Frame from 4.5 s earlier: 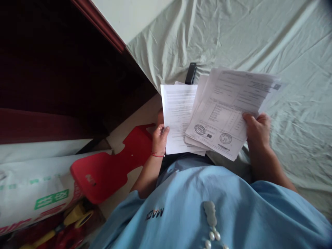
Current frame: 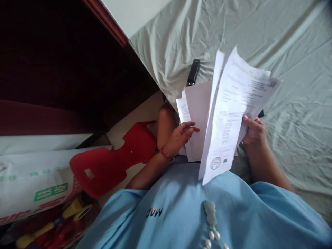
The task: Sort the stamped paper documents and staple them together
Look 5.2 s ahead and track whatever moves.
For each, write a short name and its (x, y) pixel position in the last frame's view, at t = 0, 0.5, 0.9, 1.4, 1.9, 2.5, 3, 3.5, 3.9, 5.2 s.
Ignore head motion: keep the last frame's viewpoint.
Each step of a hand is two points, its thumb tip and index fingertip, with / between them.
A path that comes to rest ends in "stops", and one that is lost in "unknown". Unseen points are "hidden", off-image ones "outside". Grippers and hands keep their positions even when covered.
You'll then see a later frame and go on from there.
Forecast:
stack of stamped documents: (231, 114) (244, 125) (228, 114) (233, 118) (218, 117) (213, 120) (219, 118) (218, 122) (217, 120) (231, 132)
left hand: (195, 127)/(194, 125) (209, 134)/(201, 119) (201, 128)/(199, 122) (204, 130)/(201, 129) (192, 120)/(188, 122) (182, 118)/(178, 122) (190, 124)/(180, 111) (192, 122)/(187, 108) (189, 117)/(185, 114) unknown
right hand: (241, 117)/(244, 115) (246, 119)/(249, 114) (244, 117)/(246, 113) (245, 116)/(248, 113) (233, 115)/(232, 113) (227, 118)/(230, 118) (237, 115)/(236, 117) (234, 116)/(234, 117) (233, 115)/(233, 115) (240, 127)/(240, 126)

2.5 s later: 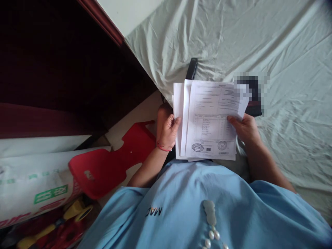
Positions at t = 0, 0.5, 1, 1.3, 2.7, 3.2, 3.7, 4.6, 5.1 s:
stack of stamped documents: (212, 120) (217, 117) (217, 121) (216, 119) (230, 131) (215, 142) (215, 153) (233, 162) (223, 139)
printed text sheet: hidden hidden hidden hidden hidden (184, 96) (177, 105) (183, 110) hidden
left hand: (181, 117)/(177, 122) (189, 123)/(178, 111) (191, 122)/(186, 108) (188, 116)/(183, 114) unknown
right hand: (226, 117)/(229, 116) (236, 114)/(235, 115) (232, 114)/(233, 115) (232, 114)/(232, 114) (239, 126)/(239, 125) (230, 134)/(224, 132) (228, 151)/(221, 149) (247, 165)/(233, 154) unknown

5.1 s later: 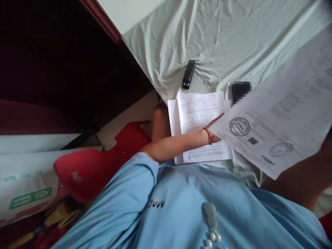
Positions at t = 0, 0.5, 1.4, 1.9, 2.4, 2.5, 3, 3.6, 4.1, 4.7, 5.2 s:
stack of stamped documents: (217, 141) (210, 123) (207, 128) (198, 129) (198, 127) (197, 126) (200, 98) (206, 121) (203, 127) (203, 126) (200, 124)

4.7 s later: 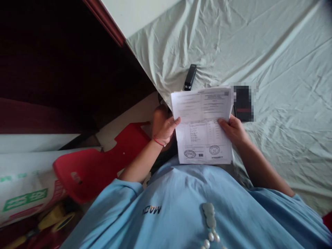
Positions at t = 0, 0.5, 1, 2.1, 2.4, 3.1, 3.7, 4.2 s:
stack of stamped documents: (203, 127) (201, 125) (202, 128) (208, 132) (208, 132) (206, 132) (204, 133) (195, 129)
left hand: (181, 118)/(185, 117) (181, 116)/(183, 107) (188, 118)/(187, 109) (189, 98)/(193, 111) (188, 102)/(189, 115) (189, 104)/(191, 106) (192, 104)/(191, 111) (174, 103)/(174, 110)
right hand: (217, 120)/(214, 120) (222, 115)/(209, 112) (222, 100)/(217, 89) (195, 96)/(190, 98) (193, 96)/(189, 98) (191, 99)/(185, 97) (190, 98)/(183, 91) (214, 98)/(215, 102)

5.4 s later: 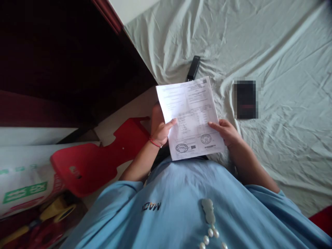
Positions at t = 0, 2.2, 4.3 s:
stack of stamped documents: (190, 119) (200, 116) (202, 127)
left hand: (179, 119)/(178, 112) (176, 121)/(187, 122) (193, 105)/(192, 104)
right hand: (207, 122)/(205, 126) (213, 122)/(213, 122) (231, 101)/(235, 87)

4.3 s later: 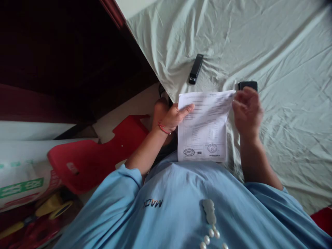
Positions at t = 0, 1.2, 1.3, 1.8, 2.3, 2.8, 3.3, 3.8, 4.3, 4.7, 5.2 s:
stack of stamped documents: (204, 127) (204, 126) (204, 128) (201, 126) (202, 127) (203, 128) (204, 128) (205, 128) (205, 135) (198, 130) (198, 128)
black stapler: (196, 69) (196, 69) (196, 69) (194, 69) (194, 81) (193, 83) (193, 84) (193, 84) (196, 79) stops
left hand: (196, 103)/(194, 102) (183, 107)/(186, 110) (185, 112)/(186, 117) (187, 106)/(183, 116) (189, 107)/(185, 117) (191, 106)/(185, 118) (190, 108)/(184, 118) (191, 113)/(191, 120) (191, 129)/(192, 134) (181, 131)/(184, 131) (180, 128)/(182, 129)
right hand: (233, 101)/(238, 87) (194, 89)/(193, 94) (194, 91)/(193, 96) (194, 61)/(195, 60) (186, 72)/(185, 66) (186, 78)/(184, 71) (187, 80)/(184, 71) (187, 80)/(184, 69) (202, 75)/(200, 65) (229, 110)/(230, 105) (213, 119)/(214, 119)

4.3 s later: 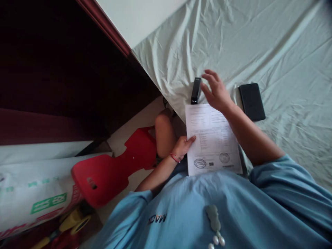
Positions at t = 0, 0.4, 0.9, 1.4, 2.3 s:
stack of stamped documents: (212, 140) (204, 136) (204, 135) (204, 132) (208, 130)
left hand: (197, 136)/(199, 141) (187, 138)/(191, 138) (186, 136)/(188, 137) (188, 136)/(184, 136) (182, 133)/(181, 133)
right hand: (202, 85)/(199, 75) (233, 113)/(233, 109) (218, 124)/(219, 124) (219, 124)/(222, 123) (227, 119)/(227, 120)

